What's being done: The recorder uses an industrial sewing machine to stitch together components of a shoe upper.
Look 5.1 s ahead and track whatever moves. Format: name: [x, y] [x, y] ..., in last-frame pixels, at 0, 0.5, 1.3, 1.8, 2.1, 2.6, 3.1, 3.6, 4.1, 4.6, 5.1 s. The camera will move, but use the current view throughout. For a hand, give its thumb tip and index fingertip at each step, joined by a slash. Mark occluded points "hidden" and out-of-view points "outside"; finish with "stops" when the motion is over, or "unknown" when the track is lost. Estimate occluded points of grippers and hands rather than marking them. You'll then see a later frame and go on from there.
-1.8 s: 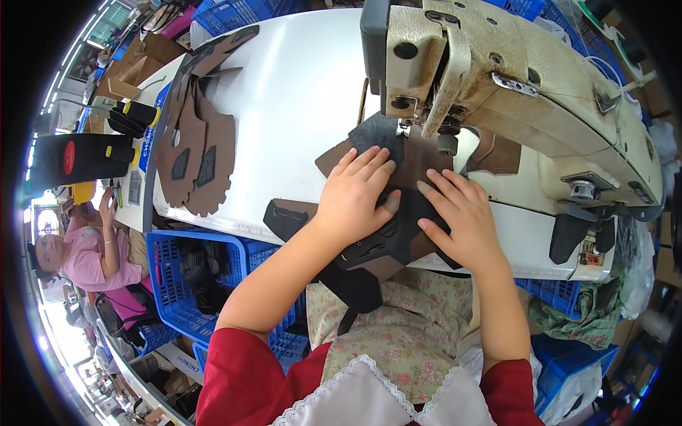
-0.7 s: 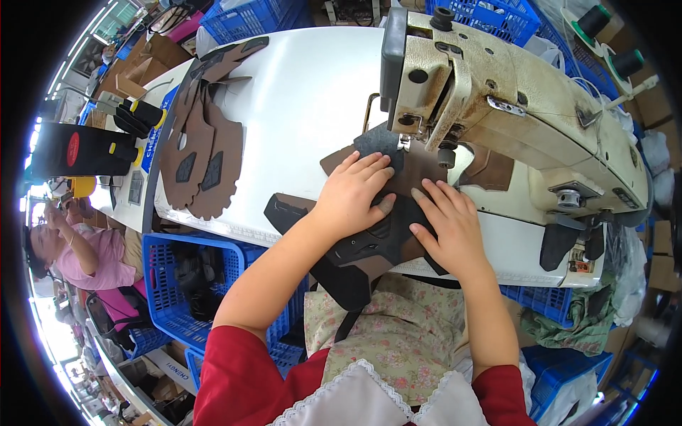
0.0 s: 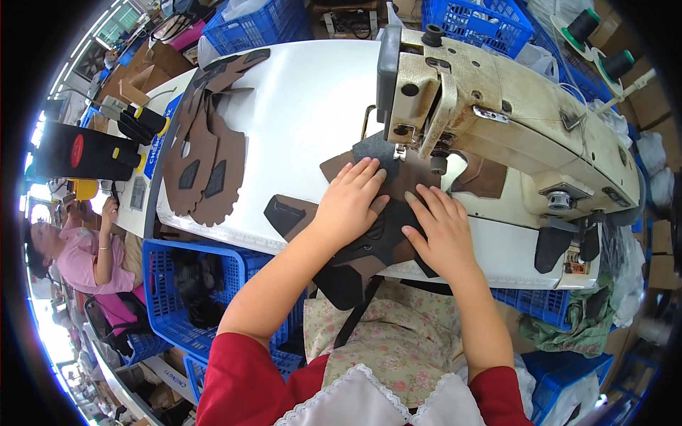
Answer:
brown and black shoe upper: [397, 200] [395, 200] [394, 196] [394, 185] [391, 185] [387, 184] [398, 193] [409, 189] [410, 185] stops
left hand: [383, 197]/[382, 170] [381, 192]/[380, 166] [381, 187]/[383, 163] [383, 174]/[387, 152] [380, 170]/[384, 149] [377, 165]/[382, 144] [391, 176]/[384, 151] [395, 195]/[389, 166] [393, 198]/[389, 169] stops
right hand: [407, 228]/[413, 196] [405, 232]/[413, 196] [401, 228]/[412, 192] [402, 216]/[412, 182] [398, 212]/[410, 179] [401, 199]/[410, 177] [410, 194]/[418, 168] [434, 184]/[424, 161] [434, 185]/[425, 164] [432, 186]/[425, 167] [434, 182]/[419, 158]

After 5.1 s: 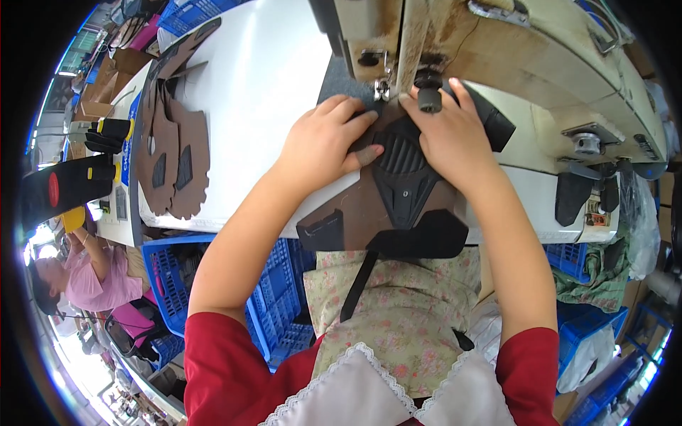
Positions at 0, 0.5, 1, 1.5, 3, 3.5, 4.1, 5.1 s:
brown and black shoe upper: [395, 130] [391, 130] [389, 128] [387, 129] [397, 126] [397, 127] [374, 114] [381, 117]
left hand: [376, 150]/[371, 115] [377, 148]/[373, 117] [386, 155]/[370, 116] [382, 156]/[367, 116] [397, 146]/[370, 104] [405, 162]/[371, 110] [359, 124]/[354, 99] [366, 120]/[360, 83]
right hand: [429, 124]/[407, 97] [410, 143]/[405, 115] [405, 148]/[406, 117] [403, 148]/[406, 118] [422, 116]/[427, 91] [422, 106]/[434, 112] [384, 161]/[375, 144] [404, 165]/[383, 151]

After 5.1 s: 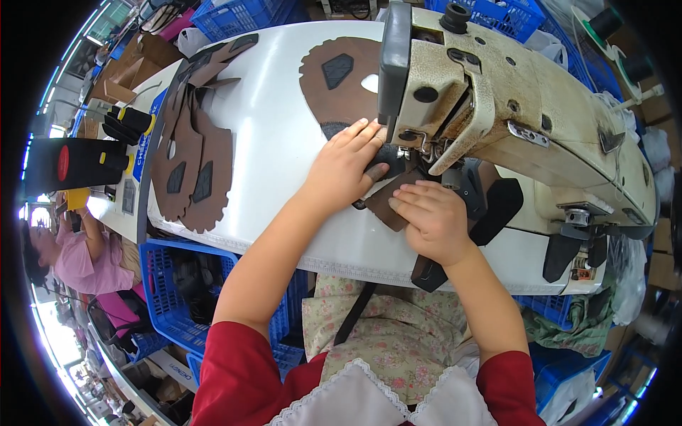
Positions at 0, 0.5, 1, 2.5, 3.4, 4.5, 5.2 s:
right hand: [413, 218]/[396, 204] [405, 217]/[395, 203] [400, 212]/[390, 196] [405, 208]/[397, 188] [404, 201]/[398, 183] [422, 199]/[412, 187] [420, 202]/[410, 188]

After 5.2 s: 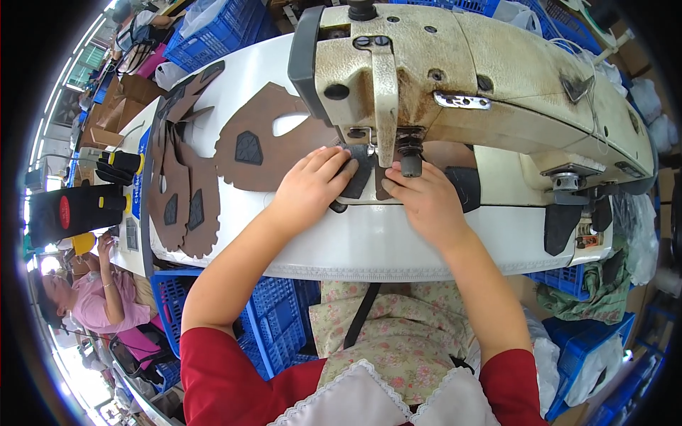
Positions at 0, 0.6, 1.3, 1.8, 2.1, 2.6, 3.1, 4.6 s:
brown and black shoe upper: [367, 165] [366, 161] [364, 153] [362, 150] [361, 150] [361, 149] [332, 134] [324, 130]
left hand: [332, 186]/[352, 164] [334, 184]/[348, 162] [331, 189]/[348, 174] [345, 178]/[362, 159] [340, 182]/[356, 168] [347, 181]/[360, 165] [351, 171]/[361, 156] [355, 159]/[363, 150]
right hand: [402, 195]/[390, 183] [403, 191]/[391, 180] [404, 183]/[396, 179] [396, 166]/[394, 159] [399, 176]/[395, 172] [399, 174]/[391, 169] [400, 171]/[396, 167] [406, 159]/[402, 153]

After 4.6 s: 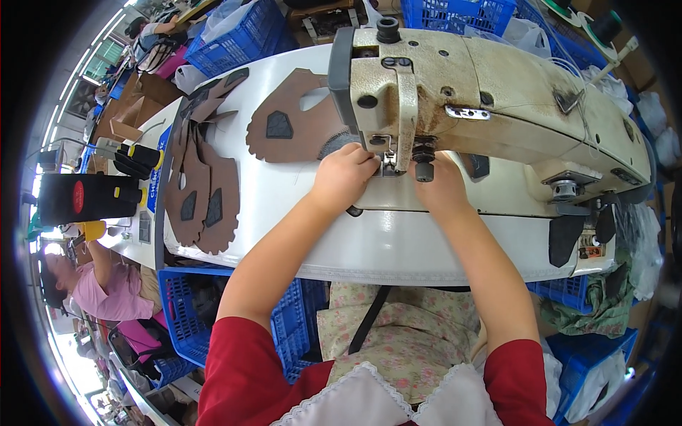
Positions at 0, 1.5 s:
brown and black shoe upper: [341, 141] [317, 127]
right hand: [417, 171]/[413, 166] [645, 158]/[639, 156]

